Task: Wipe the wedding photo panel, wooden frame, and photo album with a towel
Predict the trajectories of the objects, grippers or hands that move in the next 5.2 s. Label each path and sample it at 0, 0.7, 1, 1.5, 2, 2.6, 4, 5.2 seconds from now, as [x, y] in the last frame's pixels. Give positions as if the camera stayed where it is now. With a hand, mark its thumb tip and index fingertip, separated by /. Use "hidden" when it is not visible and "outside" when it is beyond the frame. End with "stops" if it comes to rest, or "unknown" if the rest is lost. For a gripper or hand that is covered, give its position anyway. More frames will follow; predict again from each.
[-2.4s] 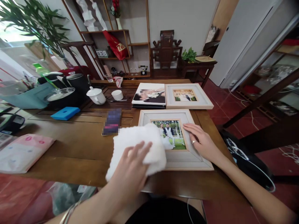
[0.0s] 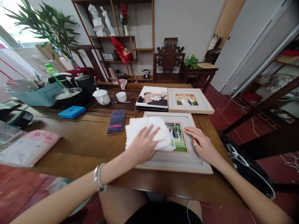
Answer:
white fluffy towel: [149, 133] [164, 173] [163, 131] [174, 159] [170, 145] [177, 158] [153, 139] [154, 121]
left hand: [156, 150]/[160, 141] [171, 198]/[174, 188] [169, 146]/[174, 140] [183, 180]/[188, 171] [183, 163]/[183, 154] [190, 167]/[189, 156] [162, 156]/[168, 149] [161, 132]/[163, 124]

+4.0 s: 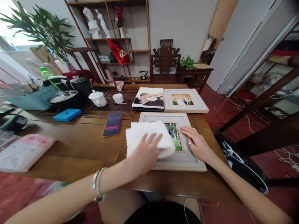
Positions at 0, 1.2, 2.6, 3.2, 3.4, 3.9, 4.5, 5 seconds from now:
white fluffy towel: [149, 139] [150, 121] [154, 163] [146, 120] [153, 144] [156, 131] [178, 179] [169, 148]
left hand: [157, 156]/[163, 149] [156, 132]/[158, 125] [150, 181]/[163, 170] [145, 130]/[154, 124] [154, 162]/[164, 155] [159, 145]/[168, 137] [189, 204]/[187, 188] [179, 165]/[179, 157]

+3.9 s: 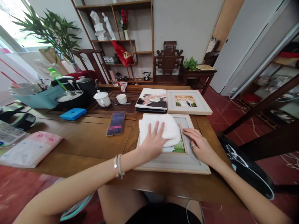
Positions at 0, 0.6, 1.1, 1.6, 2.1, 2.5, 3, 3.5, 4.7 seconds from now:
white fluffy towel: [159, 132] [181, 180] [172, 149] [166, 138] [175, 115] [155, 134] [151, 130] [151, 154] [153, 161]
left hand: [162, 146]/[170, 138] [192, 206]/[190, 190] [182, 166]/[181, 158] [175, 153]/[177, 149] [171, 124]/[179, 127] [160, 149]/[164, 147] [152, 141]/[159, 136] [151, 170]/[164, 160] [157, 182]/[167, 169]

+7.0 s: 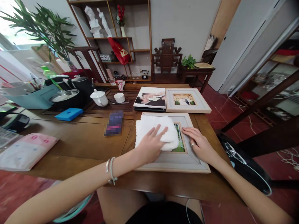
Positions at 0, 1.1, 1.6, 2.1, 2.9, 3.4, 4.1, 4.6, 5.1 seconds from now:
white fluffy towel: [156, 133] [163, 130] [176, 159] [167, 141] [161, 130] [148, 135] [148, 170] [146, 122] [143, 140]
left hand: [160, 149]/[167, 142] [169, 144]/[173, 139] [188, 175]/[188, 163] [175, 151]/[177, 145] [166, 143]/[169, 143] [154, 149]/[157, 145] [154, 191]/[158, 181] [148, 133]/[158, 126] [147, 157]/[154, 152]

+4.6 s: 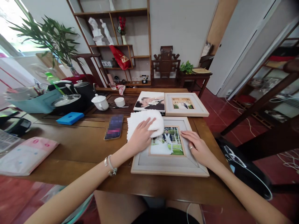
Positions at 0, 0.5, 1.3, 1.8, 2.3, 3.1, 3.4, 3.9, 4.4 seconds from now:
white fluffy towel: [145, 126] [142, 144] [145, 132] [145, 136] [147, 134] [150, 166] [144, 127] [146, 144] [143, 129]
left hand: [148, 136]/[157, 130] [146, 161]/[154, 156] [149, 143]/[158, 135] [149, 153]/[157, 147] [151, 147]/[157, 141] [159, 186]/[162, 174] [149, 138]/[156, 133] [151, 160]/[160, 152] [146, 141]/[155, 134]

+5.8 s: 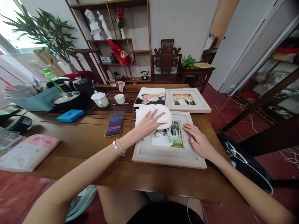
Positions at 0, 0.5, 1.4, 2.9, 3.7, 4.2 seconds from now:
white fluffy towel: [153, 119] [160, 160] [181, 166] [142, 135] [142, 116] [145, 146]
left hand: [155, 126]/[165, 124] [162, 178]/[172, 174] [190, 182]/[192, 169] [146, 145]/[153, 144] [143, 125]/[153, 122] [147, 161]/[158, 154]

